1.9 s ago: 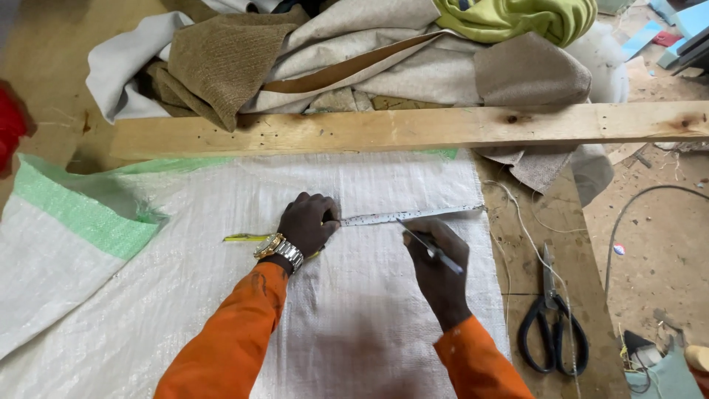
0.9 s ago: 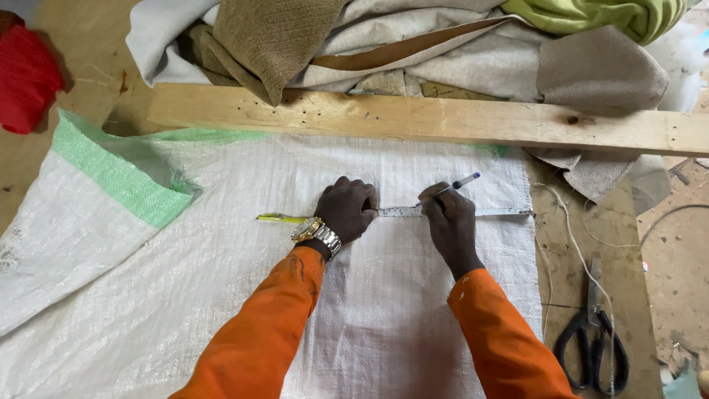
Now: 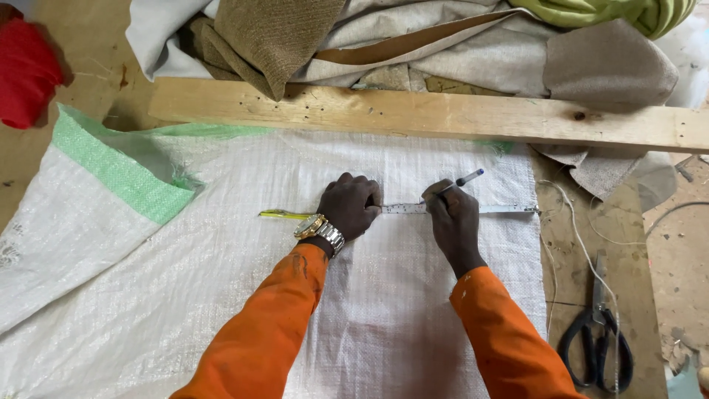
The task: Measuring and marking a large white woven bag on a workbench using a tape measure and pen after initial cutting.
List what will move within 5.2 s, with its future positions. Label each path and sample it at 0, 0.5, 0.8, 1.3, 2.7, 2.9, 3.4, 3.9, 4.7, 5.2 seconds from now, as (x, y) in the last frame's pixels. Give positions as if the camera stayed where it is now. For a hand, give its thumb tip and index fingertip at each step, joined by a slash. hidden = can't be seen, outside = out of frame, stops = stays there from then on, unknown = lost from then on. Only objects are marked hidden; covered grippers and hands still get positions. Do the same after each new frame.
yellow tape measure: (382, 209) (383, 208) (382, 211) outside outside outside outside outside stops
blue ballpoint pen: (453, 186) (457, 183) (483, 317) outside outside outside outside outside stops
left hand: (377, 210)/(375, 206) (377, 210)/(375, 205) (376, 211)/(373, 211) outside outside stops
right hand: (431, 195)/(424, 197) (434, 190)/(426, 193) (470, 288)/(460, 266) outside outside outside outside outside stops

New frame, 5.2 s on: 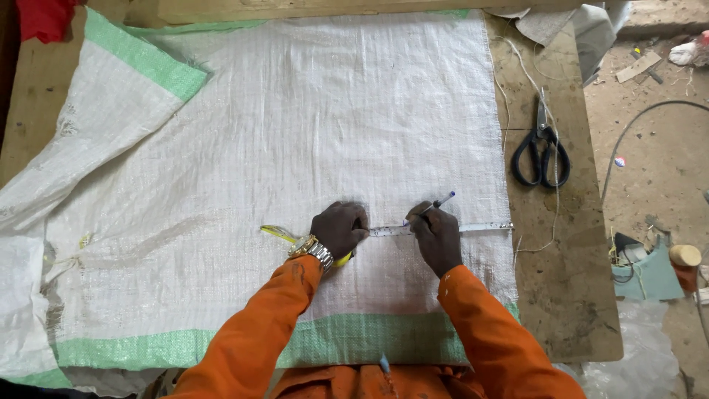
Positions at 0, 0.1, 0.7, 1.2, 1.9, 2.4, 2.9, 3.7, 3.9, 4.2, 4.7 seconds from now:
yellow tape measure: (370, 233) (369, 231) (371, 233) (373, 233) (373, 233) (358, 233) (212, 236) (285, 235) stops
blue ballpoint pen: (430, 208) (431, 209) (463, 226) (440, 271) (406, 279) (411, 272) (408, 273) (404, 273) (403, 276) (398, 275) (312, 216)
left hand: (365, 233)/(363, 230) (365, 234)/(363, 230) (366, 234)/(364, 230) (368, 235)/(366, 231) (368, 234)/(365, 232) (346, 236)/(347, 232) (204, 237)/(202, 235) (279, 236)/(266, 234) (285, 234)/(277, 230) (284, 234)/(278, 232) (278, 233)/(274, 231)
right hand: (412, 215)/(407, 219) (412, 215)/(407, 220) (447, 212)/(437, 201) (435, 255)/(426, 239) (408, 272)/(400, 245) (412, 264)/(406, 245) (405, 273)/(396, 244) (399, 272)/(394, 251) (396, 267)/(392, 249) (390, 264)/(385, 245) (287, 225)/(286, 223)

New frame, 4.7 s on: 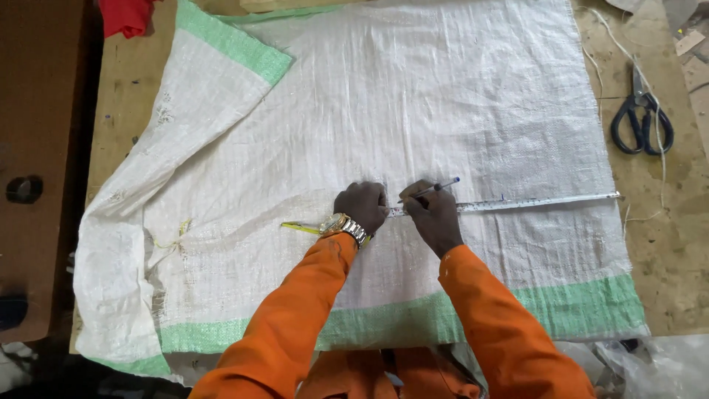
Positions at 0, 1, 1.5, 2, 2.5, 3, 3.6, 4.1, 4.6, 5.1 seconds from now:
yellow tape measure: (391, 212) (389, 212) (389, 213) (390, 211) (391, 212) (293, 219) (270, 220) stops
blue ballpoint pen: (431, 190) (425, 190) (424, 192) (429, 197) (410, 243) (410, 240) (414, 239) (407, 237) (367, 216) (306, 193)
left hand: (386, 212)/(381, 210) (386, 211)/(379, 211) (386, 211)/(379, 211) (385, 210)/(380, 210) (386, 212)/(380, 209) (278, 219)/(279, 218) (260, 221)/(256, 217) stops
right hand: (405, 200)/(402, 199) (404, 200)/(399, 202) (404, 201)/(398, 203) (405, 198)/(399, 195) (402, 226)/(395, 211) (405, 226)/(401, 216) (408, 230)/(400, 219) (392, 227)/(388, 218) (340, 212)/(340, 203) (287, 205)/(285, 209)

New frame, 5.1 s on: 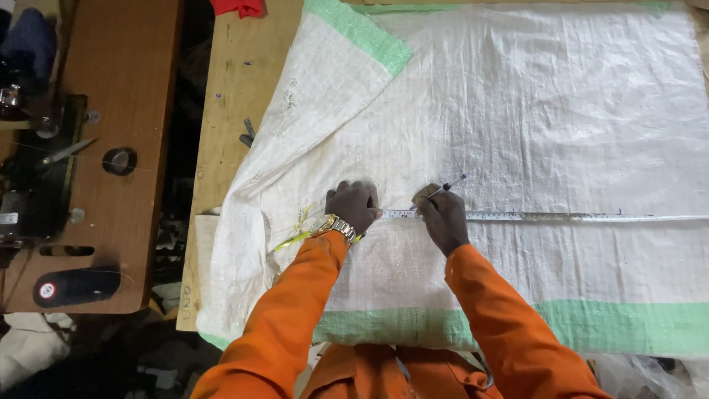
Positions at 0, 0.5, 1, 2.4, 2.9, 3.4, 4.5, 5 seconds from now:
yellow tape measure: (382, 214) (382, 214) (384, 212) (383, 213) (382, 211) (361, 227) stops
blue ballpoint pen: (440, 191) (440, 190) (439, 190) (432, 223) (407, 254) stops
white woven bag with green edges: (471, 173) (471, 173) (471, 173) (471, 173) (471, 173) (471, 173) (445, 170) (447, 171)
left hand: (379, 213)/(372, 210) (379, 211)/(372, 210) (380, 212)/(371, 210) (379, 211)/(372, 210) (380, 212)/(372, 211) (324, 196)/(316, 179) (240, 269)/(178, 247) (149, 270)/(145, 261)
right hand: (419, 200)/(413, 204) (418, 199)/(411, 203) (419, 199)/(412, 203) (424, 204)/(413, 194) (404, 244)/(400, 225) (417, 250)/(405, 224) (410, 241)/(402, 228) (415, 243)/(402, 229)

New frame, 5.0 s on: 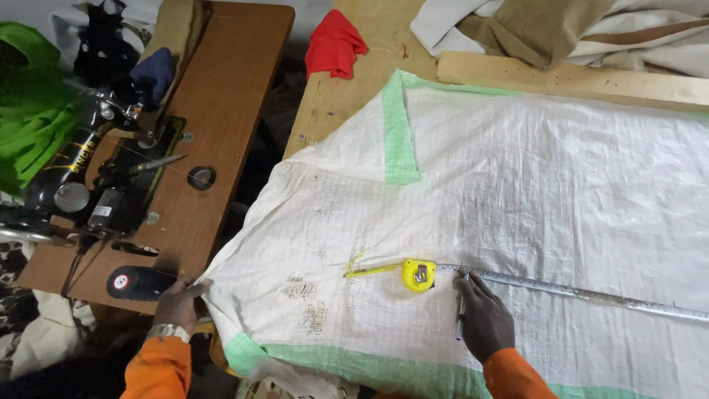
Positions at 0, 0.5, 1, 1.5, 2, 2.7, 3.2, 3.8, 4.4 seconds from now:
yellow tape measure: (418, 275) (418, 275) (418, 275) (432, 275) (403, 254) (333, 254) (329, 250) (316, 246) (317, 245)
blue ballpoint pen: (461, 309) (462, 308) (462, 308) (463, 307) (464, 309) (465, 309) (464, 307) (463, 308) (478, 307)
left hand: (210, 281)/(206, 273) (314, 261)/(290, 230) (395, 292)/(391, 245) (445, 293)/(435, 255) (397, 261)/(388, 259) (317, 252)/(320, 252) (326, 248)/(322, 248) (311, 246)/(310, 245) (313, 247)/(311, 245)
right hand: (467, 299)/(455, 284) (473, 307)/(457, 283) (469, 300)/(455, 285) (471, 312)/(459, 285) (476, 312)/(459, 289) (470, 304)/(455, 284) (461, 302)/(455, 284) (467, 307)/(458, 288) (471, 310)/(468, 282)

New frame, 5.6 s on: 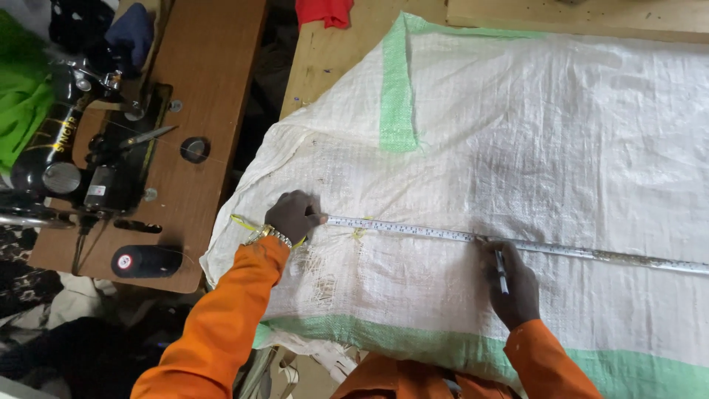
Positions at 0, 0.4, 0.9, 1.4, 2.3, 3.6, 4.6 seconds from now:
blue ballpoint pen: (501, 269) (496, 269) (484, 257) (396, 202) (393, 205) (394, 205) (399, 200)
right hand: (489, 269)/(487, 248) (487, 265)/(486, 253) (471, 244)/(468, 228) (377, 211)/(373, 213) stops

